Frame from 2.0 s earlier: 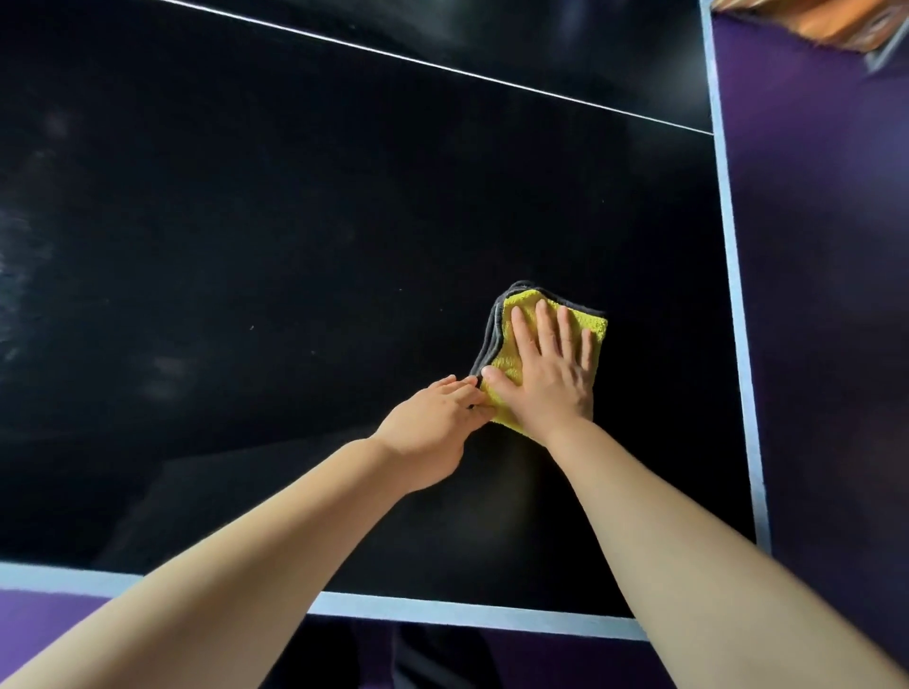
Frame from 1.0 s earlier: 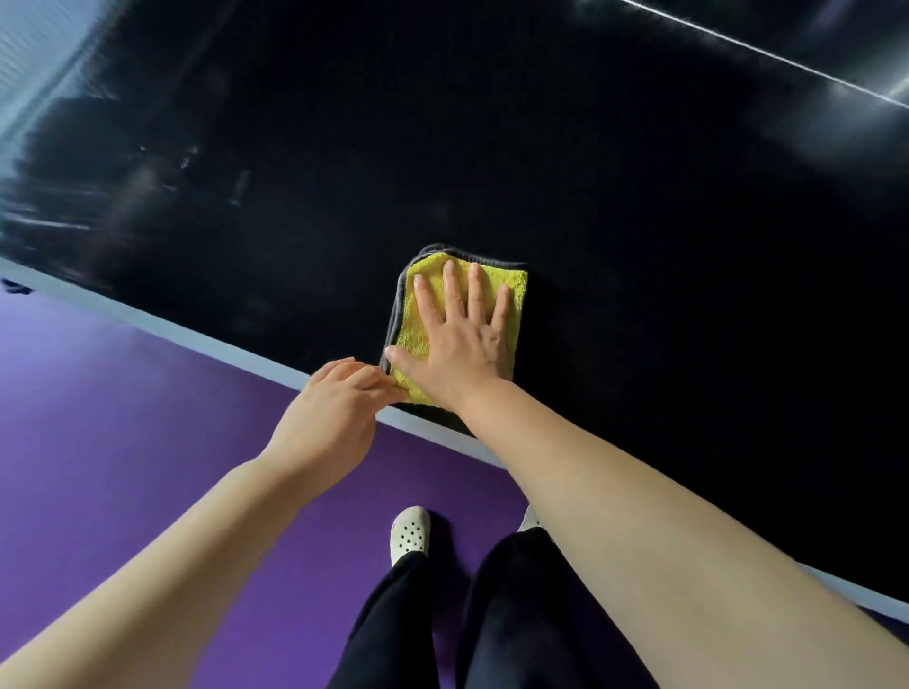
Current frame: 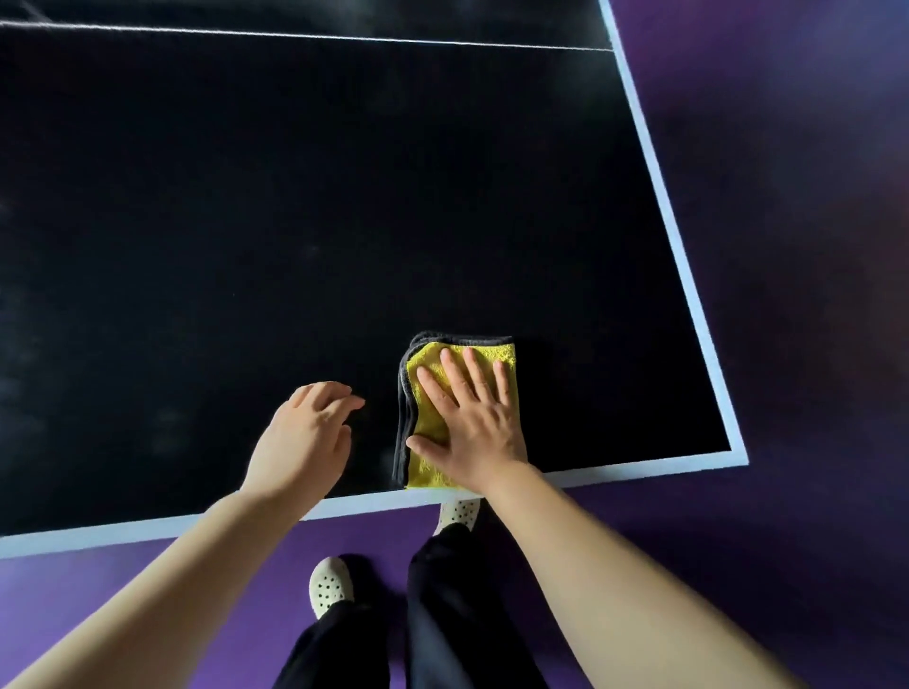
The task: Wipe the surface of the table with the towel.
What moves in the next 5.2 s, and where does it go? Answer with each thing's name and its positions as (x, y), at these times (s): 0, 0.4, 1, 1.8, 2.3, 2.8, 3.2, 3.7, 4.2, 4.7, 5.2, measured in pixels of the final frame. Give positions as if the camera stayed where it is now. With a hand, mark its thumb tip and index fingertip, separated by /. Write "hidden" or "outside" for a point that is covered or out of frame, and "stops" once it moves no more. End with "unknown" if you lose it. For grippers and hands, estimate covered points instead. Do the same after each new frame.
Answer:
yellow towel with gray trim: (459, 412) (643, 402) (672, 381) (602, 304) (658, 205) (579, 265) (575, 348) (555, 267) (626, 115) (640, 151) (631, 243)
left hand: (333, 435)/(354, 406) (510, 384)/(530, 363) (463, 375)/(481, 355) (483, 316)/(499, 299) (563, 307)/(566, 283) (533, 371)/(527, 338) (521, 405)/(513, 369) (544, 364)/(526, 331) (623, 228)/(606, 197) (627, 273)/(606, 242) (631, 352)/(599, 323)
right hand: (408, 432)/(426, 361) (598, 403)/(620, 356) (622, 365)/(670, 331) (556, 312)/(574, 259) (619, 209)/(629, 166) (546, 298)/(529, 241) (555, 396)/(514, 341) (539, 308)/(502, 261) (608, 139)/(584, 100) (618, 181)/(594, 134) (624, 291)/(581, 246)

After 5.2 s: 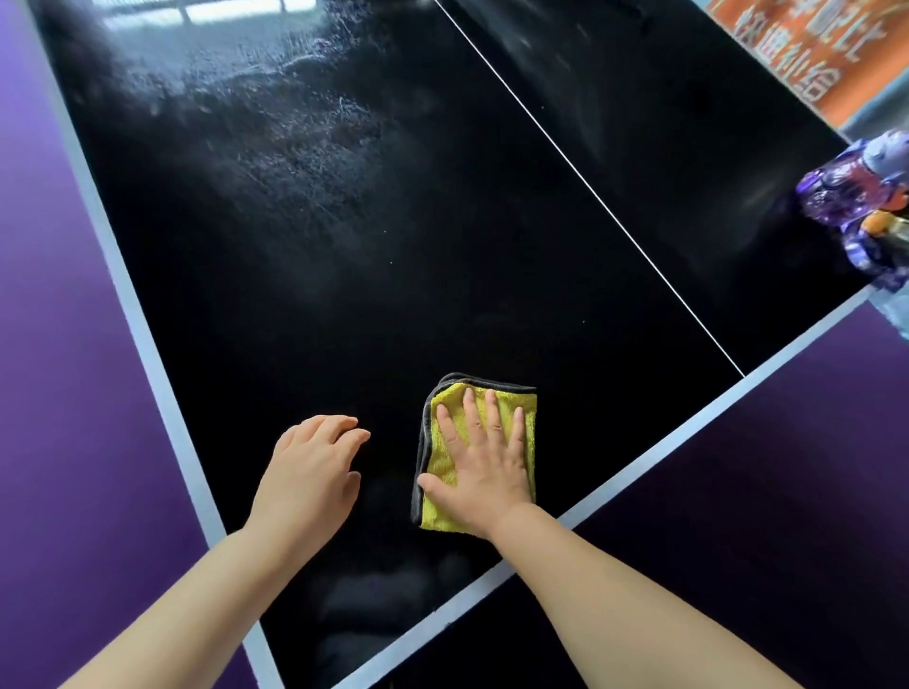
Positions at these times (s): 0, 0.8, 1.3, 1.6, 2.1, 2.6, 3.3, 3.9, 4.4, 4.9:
yellow towel with gray trim: (476, 455) (512, 244) (523, 194) (550, 248) (629, 362) (609, 288) (535, 135) (589, 185) (691, 308) (720, 358)
left hand: (344, 499)/(357, 447) (481, 327)/(478, 284) (493, 319)/(488, 286) (502, 338)/(496, 302) (542, 386)/(543, 345) (552, 341)/(550, 301) (553, 221)/(540, 191) (578, 262)/(568, 231) (627, 357)/(622, 315) (661, 368)/(661, 325)
right hand: (422, 472)/(441, 401) (483, 264)/(469, 221) (488, 202)/(492, 165) (510, 254)/(525, 212) (593, 387)/(583, 331) (587, 316)/(566, 271) (515, 147)/(500, 116) (560, 196)/(561, 158) (662, 322)/(659, 276) (697, 386)/(678, 339)

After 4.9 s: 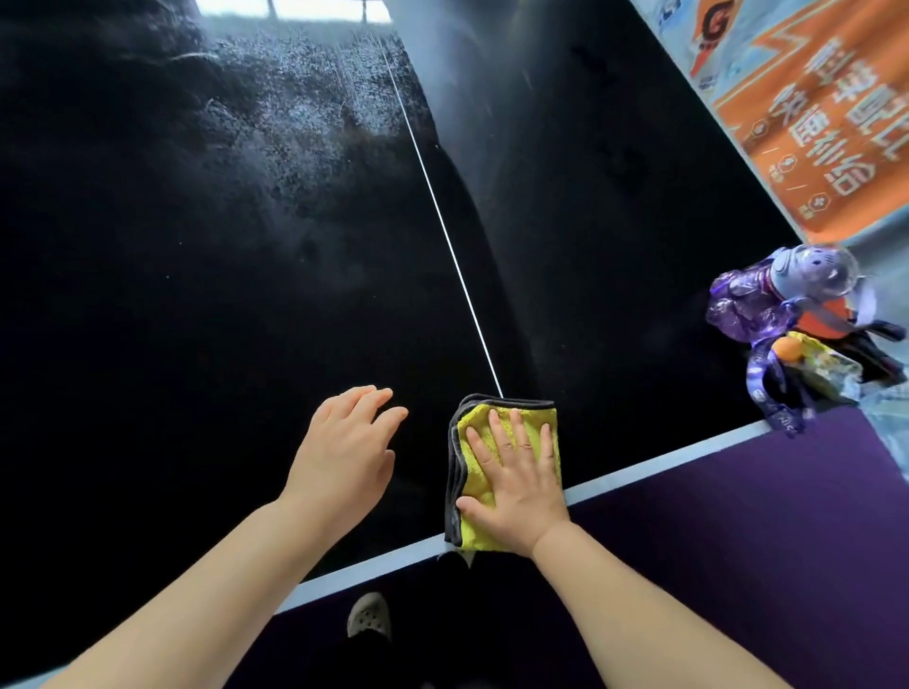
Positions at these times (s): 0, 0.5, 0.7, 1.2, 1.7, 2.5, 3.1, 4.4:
yellow towel with gray trim: (504, 473) (525, 360) (516, 292) (511, 229) (575, 364) (603, 366) (585, 232) (700, 402)
left hand: (376, 474)/(391, 422) (442, 399)/(451, 355) (461, 349)/(463, 308) (466, 328)/(461, 292) (473, 397)/(478, 353) (517, 383)/(526, 341) (540, 292)/(539, 258) (540, 410)/(550, 366)
right hand: (457, 502)/(472, 437) (498, 395)/(482, 341) (492, 321)/(474, 274) (474, 236)/(487, 198) (533, 365)/(560, 321) (580, 397)/(561, 348) (561, 251)/(548, 211) (655, 390)/(696, 362)

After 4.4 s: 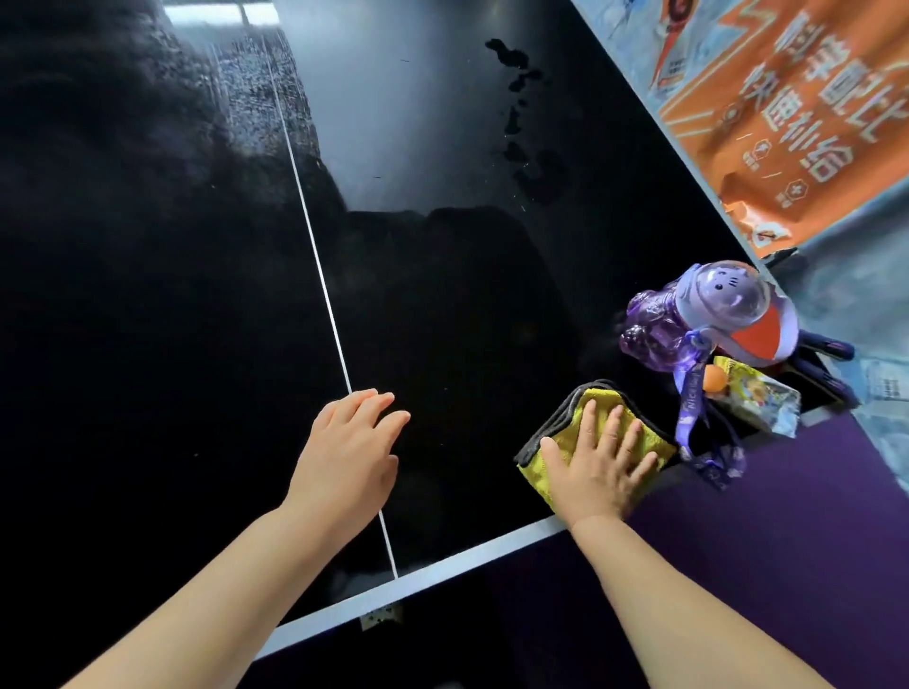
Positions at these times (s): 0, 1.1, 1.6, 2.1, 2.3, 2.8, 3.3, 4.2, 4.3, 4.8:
yellow towel with gray trim: (595, 450) (542, 359) (552, 293) (401, 403) (325, 408) (436, 304) (500, 253) (51, 346) outside outside
left hand: (381, 479)/(394, 426) (414, 410)/(422, 364) (380, 367)/(380, 323) (282, 407)/(284, 357) (249, 405)/(249, 354) (325, 357)/(328, 309) (366, 323)/(365, 282) outside outside outside
right hand: (544, 437)/(594, 401) (501, 379)/(508, 324) (511, 301)/(527, 261) (346, 438)/(365, 369) (268, 442)/(278, 369) (395, 322)/(404, 271) (456, 263)/(484, 211) outside outside outside

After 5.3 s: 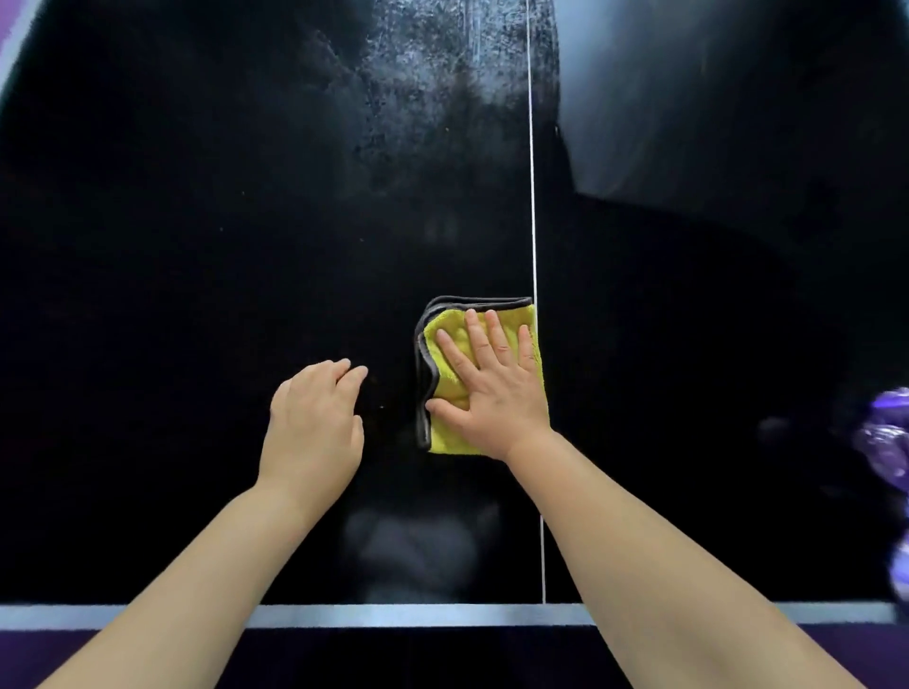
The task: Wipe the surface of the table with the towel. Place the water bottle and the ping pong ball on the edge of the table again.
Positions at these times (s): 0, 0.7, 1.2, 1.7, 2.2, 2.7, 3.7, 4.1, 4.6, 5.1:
yellow towel with gray trim: (481, 375) (530, 472) (186, 424) outside (70, 562) (419, 546) (722, 468) (745, 471) stops
purple water bottle with strap: (888, 440) (888, 440) (888, 440) (888, 440) (888, 440) (888, 440) (888, 440) (888, 440) outside outside
left hand: (346, 433)/(354, 380) (319, 484)/(338, 430) outside outside outside (290, 545)/(315, 482) (610, 487)/(644, 433) (739, 466)/(787, 418) outside outside
right hand: (427, 396)/(442, 327) (461, 465)/(524, 411) (71, 447)/(130, 370) outside outside (348, 590)/(369, 503) (687, 474)/(716, 412) (876, 542)/(860, 516) outside outside

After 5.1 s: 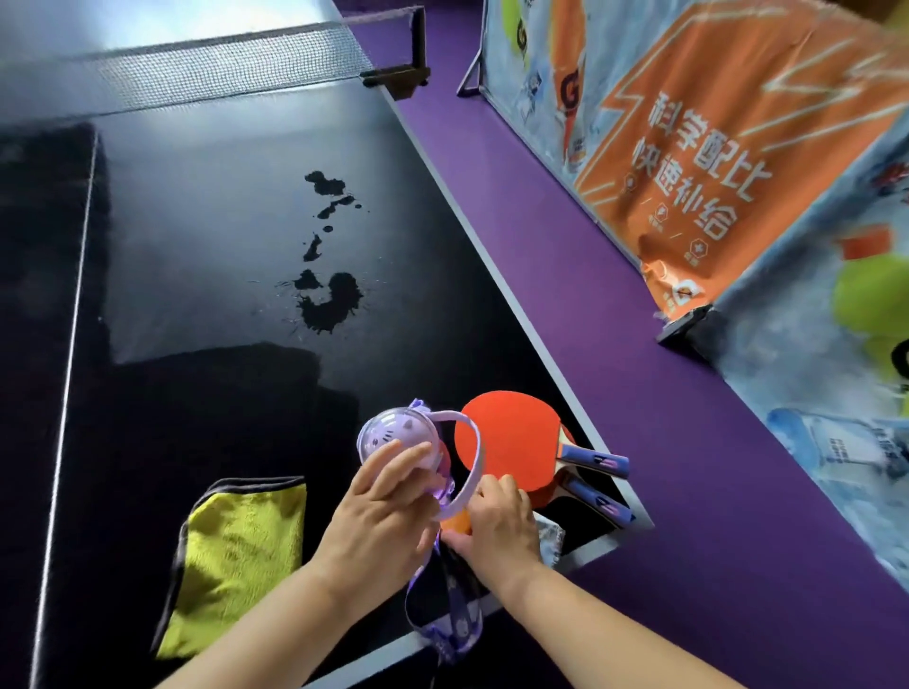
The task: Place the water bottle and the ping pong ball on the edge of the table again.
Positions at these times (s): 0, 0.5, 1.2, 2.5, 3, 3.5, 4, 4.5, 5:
purple water bottle with strap: (403, 455) (413, 457) (102, 517) outside outside outside outside outside outside
orange ping pong ball: (456, 523) (496, 501) (327, 493) outside outside outside outside outside outside
left hand: (429, 516)/(433, 511) (411, 431)/(381, 457) outside unknown
right hand: (436, 561)/(461, 529) (487, 509)/(480, 475) (304, 521)/(298, 480) outside outside outside outside outside outside

